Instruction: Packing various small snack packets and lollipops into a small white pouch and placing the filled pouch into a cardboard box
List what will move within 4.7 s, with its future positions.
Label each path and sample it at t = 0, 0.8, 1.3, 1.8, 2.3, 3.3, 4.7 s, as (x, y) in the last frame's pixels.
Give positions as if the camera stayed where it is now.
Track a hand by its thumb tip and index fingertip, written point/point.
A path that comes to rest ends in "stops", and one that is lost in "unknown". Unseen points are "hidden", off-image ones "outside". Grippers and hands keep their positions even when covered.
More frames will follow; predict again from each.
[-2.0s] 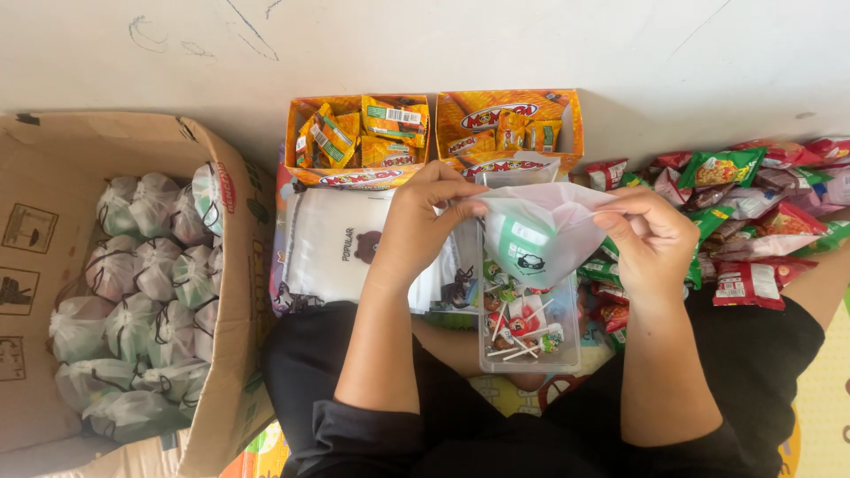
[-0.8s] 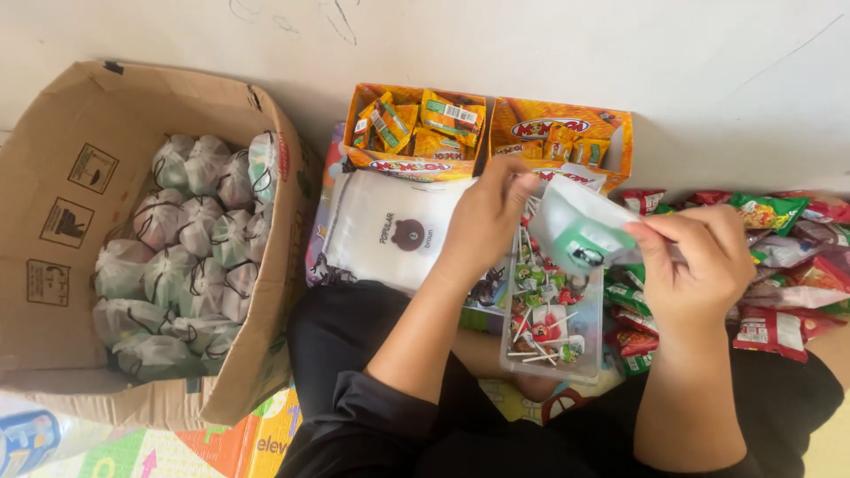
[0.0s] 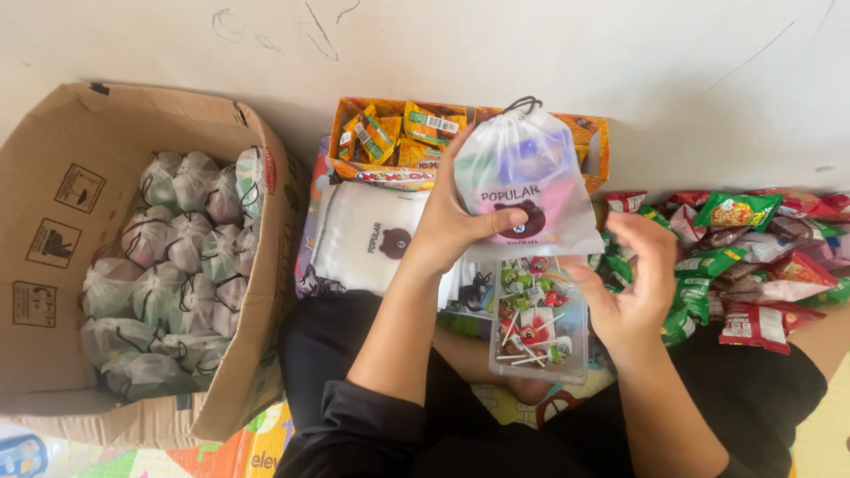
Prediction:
filled white drawstring pouch with bear print: (523, 183) (550, 187) (539, 187) (556, 191) (559, 195) (574, 202) (568, 186)
left hand: (529, 216)/(469, 123) (555, 200)/(501, 145) (536, 184)/(494, 149) (530, 156)/(495, 143) (509, 184)/(502, 163) (548, 192)/(524, 158) (552, 254)/(540, 167)
right hand: (568, 264)/(612, 221) (601, 224)/(645, 201) (634, 219)/(618, 216) (593, 223)/(596, 205) (639, 223)/(633, 226) (594, 216)/(607, 197) (612, 239)/(622, 221)

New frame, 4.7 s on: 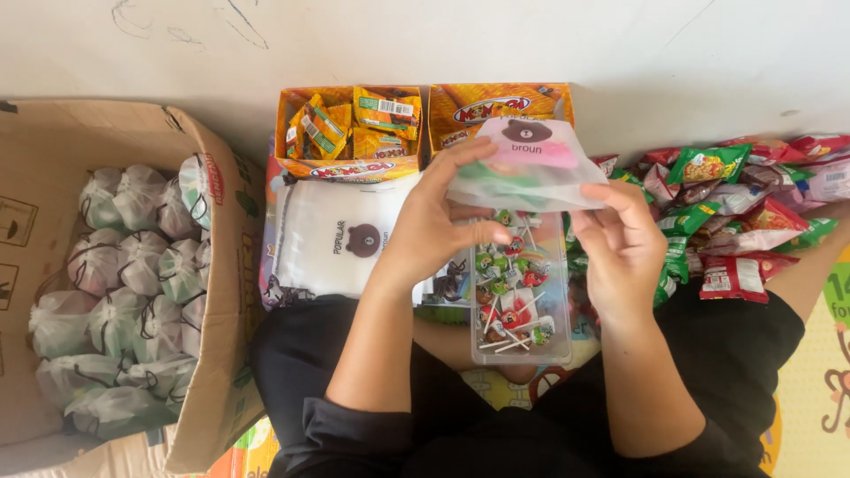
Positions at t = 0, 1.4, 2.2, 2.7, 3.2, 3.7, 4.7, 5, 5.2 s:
filled white drawstring pouch with bear print: (529, 163) (545, 161) (553, 156) (525, 193) (526, 154) (539, 183) (519, 179) (529, 186) (530, 173)
left hand: (517, 240)/(496, 147) (469, 186)/(488, 181) (492, 179)/(461, 164) (491, 188)/(467, 150) (530, 212)/(423, 113) (496, 179)/(481, 149) (493, 177)/(476, 141) (528, 205)/(511, 150) (530, 202)/(509, 145)
right hand: (581, 214)/(589, 194) (612, 196)/(620, 197) (628, 193)/(633, 191) (597, 242)/(597, 237) (578, 197)/(581, 199) (576, 213)/(570, 192) (578, 213)/(591, 196) (585, 207)/(590, 194) (608, 203)/(667, 165)

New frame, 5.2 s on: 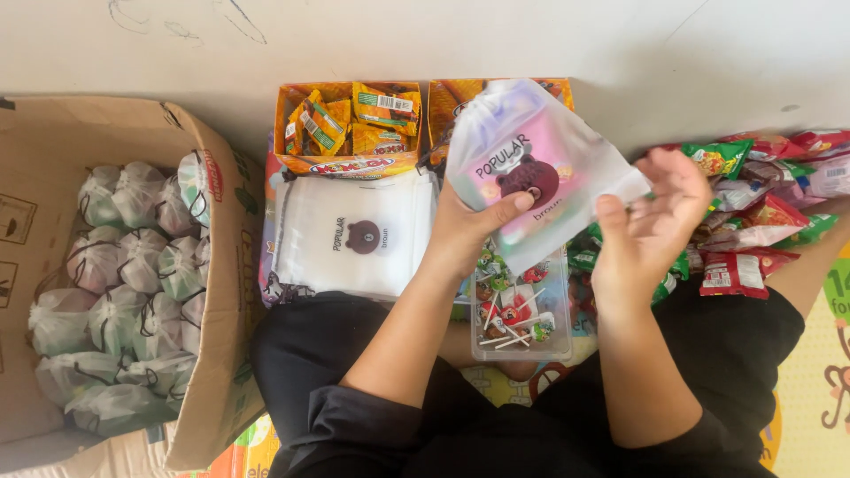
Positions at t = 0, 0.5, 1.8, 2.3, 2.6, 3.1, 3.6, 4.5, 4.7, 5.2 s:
filled white drawstring pouch with bear print: (531, 170) (547, 165) (573, 243) (552, 253) (554, 250) (581, 197) (562, 182) (508, 178) (514, 187) (455, 221)
left hand: (531, 198)/(510, 142) (549, 227)/(486, 154) (551, 235)/(537, 160) (555, 249)/(553, 208) (543, 268)/(530, 254) (492, 187)/(519, 170) (525, 196)/(506, 156) (475, 176)/(458, 147) (435, 157)/(459, 131) (418, 262)/(377, 192)
right hand: (610, 199)/(669, 161) (647, 158)/(624, 161) (572, 173)/(567, 175) (548, 182)/(549, 182) (558, 181)/(556, 181) (695, 117)/(672, 138) (682, 172)/(657, 181) (542, 216)/(545, 189) (542, 221)/(543, 194) (519, 245)/(525, 238)

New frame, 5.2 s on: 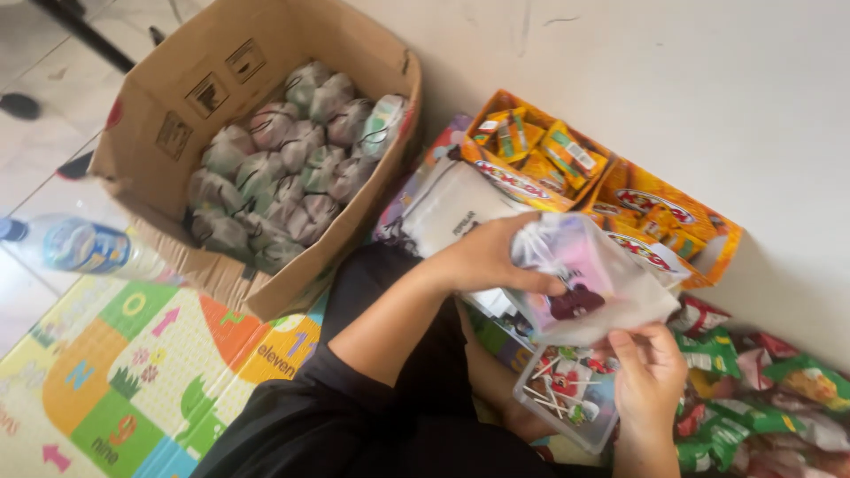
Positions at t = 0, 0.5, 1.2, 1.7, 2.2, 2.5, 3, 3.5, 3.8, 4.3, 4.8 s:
filled white drawstring pouch with bear print: (584, 279) (280, 69) (375, 98) (397, 105) stops
green Garuda Rosta snack packet: hidden hidden hidden hidden hidden (674, 382) (768, 377) (644, 288) (636, 310) (645, 269) (631, 268)
left hand: (556, 292)/(539, 215) (283, 85)/(223, 46) (389, 93)/(364, 65) (567, 252)/(596, 168) (651, 378)/(705, 315) (666, 365)/(691, 301) (675, 325)/(689, 274) (689, 314)/(673, 285) (676, 314)/(665, 255) (639, 278)/(674, 243) (609, 315)/(665, 284)
right hand: (618, 334)/(626, 333) (645, 322)/(652, 326) (598, 314)/(601, 309) (661, 335)/(662, 331) (772, 410)/(778, 411) (651, 362)/(683, 359) (785, 399)/(812, 397) (727, 339)/(742, 300) (650, 321)/(669, 304) (651, 284)/(714, 269) (720, 333)/(742, 329)

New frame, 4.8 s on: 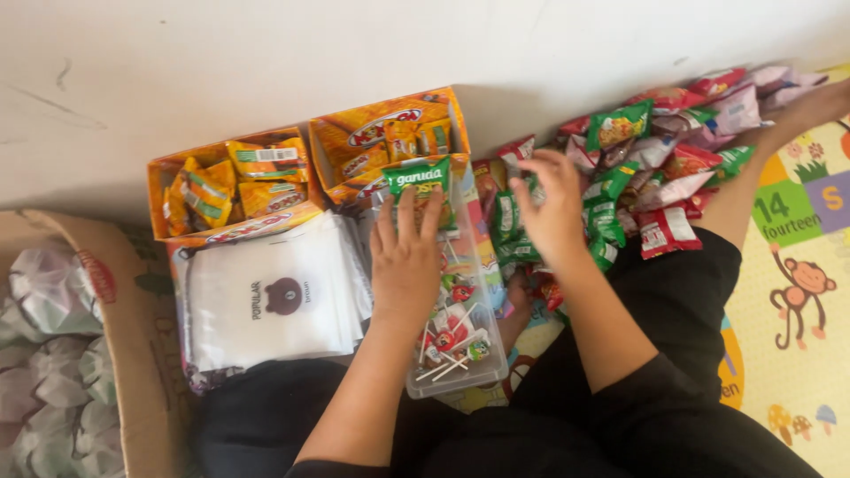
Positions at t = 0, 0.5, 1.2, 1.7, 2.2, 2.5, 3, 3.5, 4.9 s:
pink Oishi Sponge snack packet: (649, 153) (655, 151) (647, 94) (383, 233) (428, 247) (418, 237) (427, 225) (430, 225) (444, 232)
left hand: (434, 249)/(436, 192) (438, 248)/(435, 190) (454, 237)/(431, 187) (441, 240)/(390, 191) (461, 243)/(430, 224) (437, 235)/(375, 198) (433, 244)/(392, 189) stops
right hand: (514, 179)/(521, 163) (629, 161)/(656, 149) (664, 133)/(674, 114) (467, 299)/(461, 241) (456, 255)/(457, 230) (442, 247)/(464, 235) (440, 245)/(468, 193) (446, 238)/(465, 190) (581, 187)/(589, 164)

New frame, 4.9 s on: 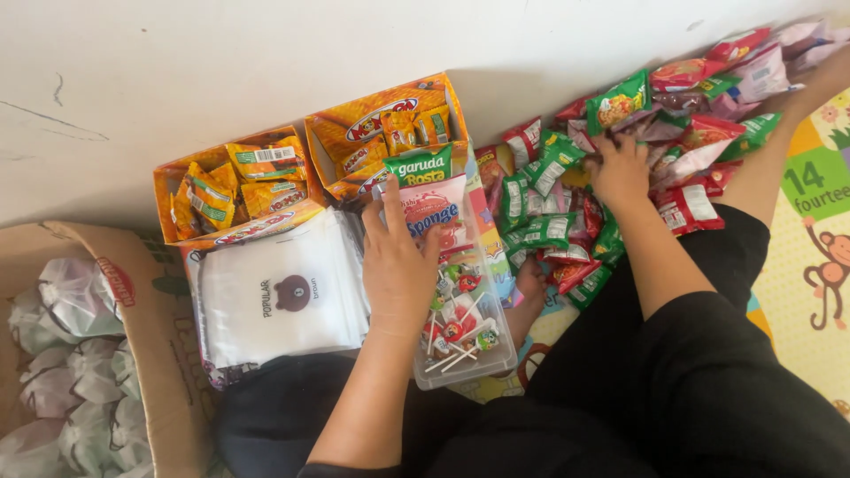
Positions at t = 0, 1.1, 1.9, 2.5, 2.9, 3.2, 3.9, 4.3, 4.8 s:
pink Oishi Sponge snack packet: (432, 215) (427, 212) (397, 222) (391, 228) (350, 248) stops
orange Momogi snack packet: (400, 131) (400, 131) (398, 128) (397, 116) (417, 188) (442, 187) (427, 233) (425, 251) (419, 262)
left hand: (437, 231)/(386, 176) (436, 228)/(382, 176) (432, 228)/(369, 172) (432, 225)/(369, 173) (410, 210)/(391, 185) (407, 208)/(390, 193) (332, 243)/(307, 250) (346, 253)/(327, 260) (319, 222)/(318, 227)
right hand: (589, 164)/(597, 140) (579, 172)/(591, 134) (410, 137)/(386, 114) (412, 113)/(409, 100) (436, 197)/(440, 165) (438, 209)/(444, 170) (435, 246)/(427, 221) (434, 257)/(430, 243) (425, 254)/(418, 226)

